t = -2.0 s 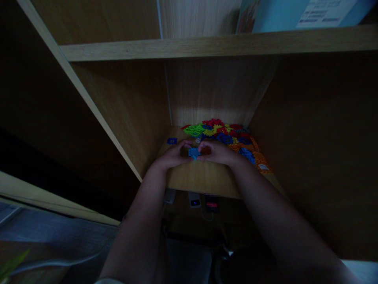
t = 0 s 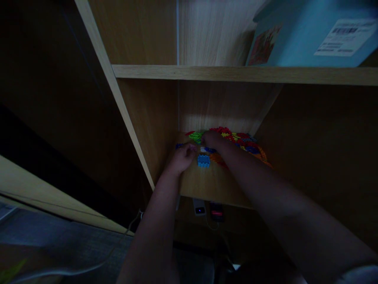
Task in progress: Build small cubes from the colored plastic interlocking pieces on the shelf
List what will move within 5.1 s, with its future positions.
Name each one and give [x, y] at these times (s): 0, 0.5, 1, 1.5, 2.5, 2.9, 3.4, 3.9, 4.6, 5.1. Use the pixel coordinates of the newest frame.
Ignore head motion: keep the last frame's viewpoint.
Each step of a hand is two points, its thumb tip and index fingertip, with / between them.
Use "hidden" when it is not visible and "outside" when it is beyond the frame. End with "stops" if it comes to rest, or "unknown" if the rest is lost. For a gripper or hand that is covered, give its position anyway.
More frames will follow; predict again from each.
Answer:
left hand: [195, 150]/[197, 151] [193, 149]/[196, 149] [185, 147]/[188, 146] [185, 146]/[188, 146] [201, 147]/[198, 144] [201, 148]/[199, 144] [205, 170]/[203, 150] stops
right hand: [201, 146]/[202, 144] [215, 138]/[212, 138] [212, 155]/[209, 154] [213, 156]/[213, 153] [207, 156]/[209, 149] [208, 157]/[211, 149] [211, 162]/[216, 156] [210, 165]/[214, 159] stops

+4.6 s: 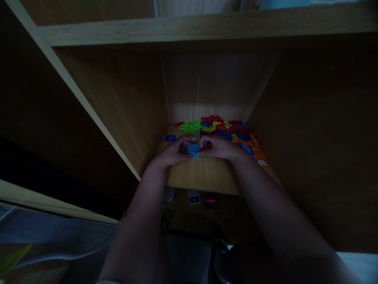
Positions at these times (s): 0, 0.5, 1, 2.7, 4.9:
stack of light blue interlocking pieces: [194, 151] [194, 151] [194, 151] [194, 150] [164, 142]
left hand: [194, 157]/[193, 141] [194, 157]/[193, 141] [194, 159]/[194, 142] [176, 130]/[181, 126] unknown
right hand: [198, 155]/[201, 149] [198, 156]/[201, 149] [211, 131]/[210, 133] [198, 157]/[197, 137] [171, 149]/[169, 147]

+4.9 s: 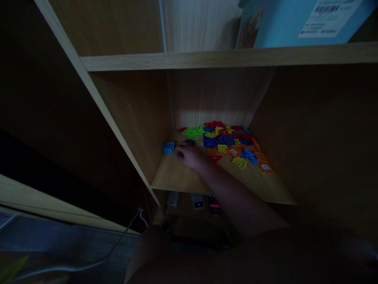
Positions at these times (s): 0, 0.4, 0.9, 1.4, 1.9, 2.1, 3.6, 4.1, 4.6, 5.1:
dark blue interlocking piece: hidden hidden hidden hidden [196, 151] [202, 157] [202, 157] [194, 157] [198, 156] [197, 156]
right hand: [177, 154]/[174, 152] [196, 138]/[197, 136] [203, 136]/[205, 132] [203, 139]/[199, 139] [215, 160]/[213, 157] [225, 158]/[224, 158] [213, 159]/[211, 153] [213, 162]/[214, 158] [214, 164]/[213, 158] [214, 160]/[215, 158]

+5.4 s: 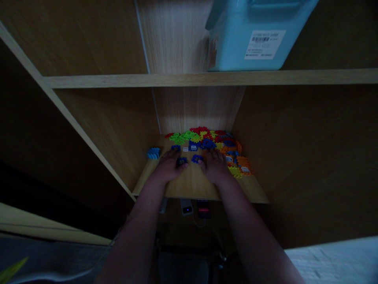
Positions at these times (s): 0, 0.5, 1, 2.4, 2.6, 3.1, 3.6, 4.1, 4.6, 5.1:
dark blue interlocking piece: [197, 159] [195, 160] [193, 162] [185, 156] [187, 156] [187, 156] hidden hidden hidden hidden
dark blue interlocking piece: hidden hidden hidden [205, 149] [206, 145] [200, 165] [201, 162] [200, 159] [199, 163] [196, 170]
left hand: [187, 165]/[182, 153] [187, 165]/[182, 157] [186, 165]/[182, 158] [190, 170]/[188, 163] [186, 162]/[186, 159] [183, 161]/[186, 159] [180, 161]/[185, 161] [182, 163]/[186, 162] [188, 169]/[188, 164] [183, 167]/[186, 160]
right hand: [200, 160]/[206, 152] [200, 162]/[205, 153] [194, 168]/[195, 165] [210, 149]/[205, 149] [211, 148]/[206, 142] [202, 162]/[201, 161] [202, 163]/[203, 157] [200, 167]/[201, 155] [204, 162]/[203, 156] [203, 168]/[199, 163]

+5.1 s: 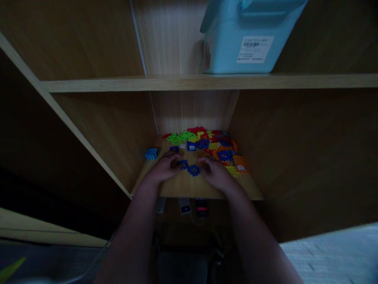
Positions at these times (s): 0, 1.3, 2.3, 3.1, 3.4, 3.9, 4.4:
left hand: [181, 167]/[183, 160] [184, 174]/[186, 161] [183, 174]/[185, 165] [180, 174]/[186, 165] [182, 174]/[186, 165] stops
right hand: [200, 168]/[196, 163] [194, 171]/[196, 166] stops

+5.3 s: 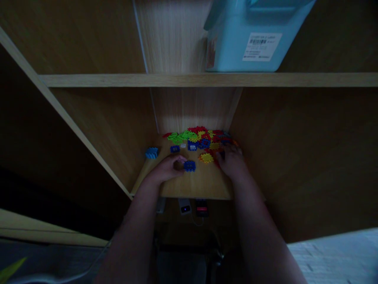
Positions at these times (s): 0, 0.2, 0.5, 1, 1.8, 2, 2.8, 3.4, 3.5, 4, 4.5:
dark blue interlocking piece: hidden hidden hidden hidden [208, 161] [209, 161] [206, 158] [189, 163] stops
right hand: [217, 153]/[220, 146] [216, 153]/[219, 146] [215, 154]/[219, 149] [217, 155]/[219, 148] [212, 159]/[208, 159] [218, 163]/[210, 161] [210, 163]/[210, 160] [195, 169]/[194, 163] stops

